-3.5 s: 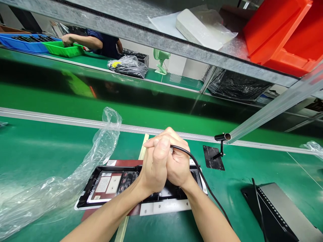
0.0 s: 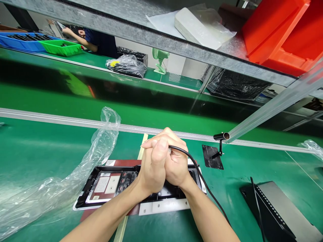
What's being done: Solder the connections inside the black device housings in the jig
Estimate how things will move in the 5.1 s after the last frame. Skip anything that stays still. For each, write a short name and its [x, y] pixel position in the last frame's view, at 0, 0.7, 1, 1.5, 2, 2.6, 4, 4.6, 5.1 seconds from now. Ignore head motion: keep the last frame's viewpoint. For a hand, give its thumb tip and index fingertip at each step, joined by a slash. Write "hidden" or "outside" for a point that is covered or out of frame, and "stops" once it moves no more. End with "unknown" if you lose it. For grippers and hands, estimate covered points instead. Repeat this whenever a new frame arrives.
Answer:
yellow-handled soldering iron: [170, 151] [169, 151] [169, 152] [170, 152] [168, 153] [152, 165] [148, 169] stops
left hand: [164, 141]/[173, 159] [165, 141]/[182, 154] [165, 142]/[181, 153] [168, 143]/[182, 152] [162, 145]/[185, 158] [142, 151]/[145, 166] [147, 176]/[140, 184] stops
right hand: [156, 144]/[142, 149] [154, 146]/[142, 150] [153, 147]/[142, 151] [153, 146]/[142, 151] [157, 147]/[141, 152] [160, 142]/[147, 153] [167, 138]/[162, 157] stops

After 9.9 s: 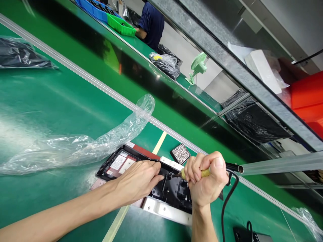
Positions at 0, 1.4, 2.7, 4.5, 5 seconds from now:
yellow-handled soldering iron: [186, 174] [186, 174] [186, 174] hidden [281, 192]

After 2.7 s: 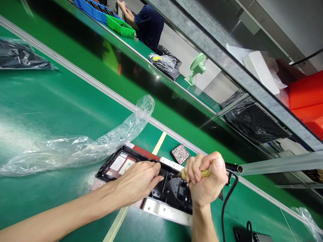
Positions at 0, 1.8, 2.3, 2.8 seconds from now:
yellow-handled soldering iron: [186, 174] hidden [280, 192] [251, 177]

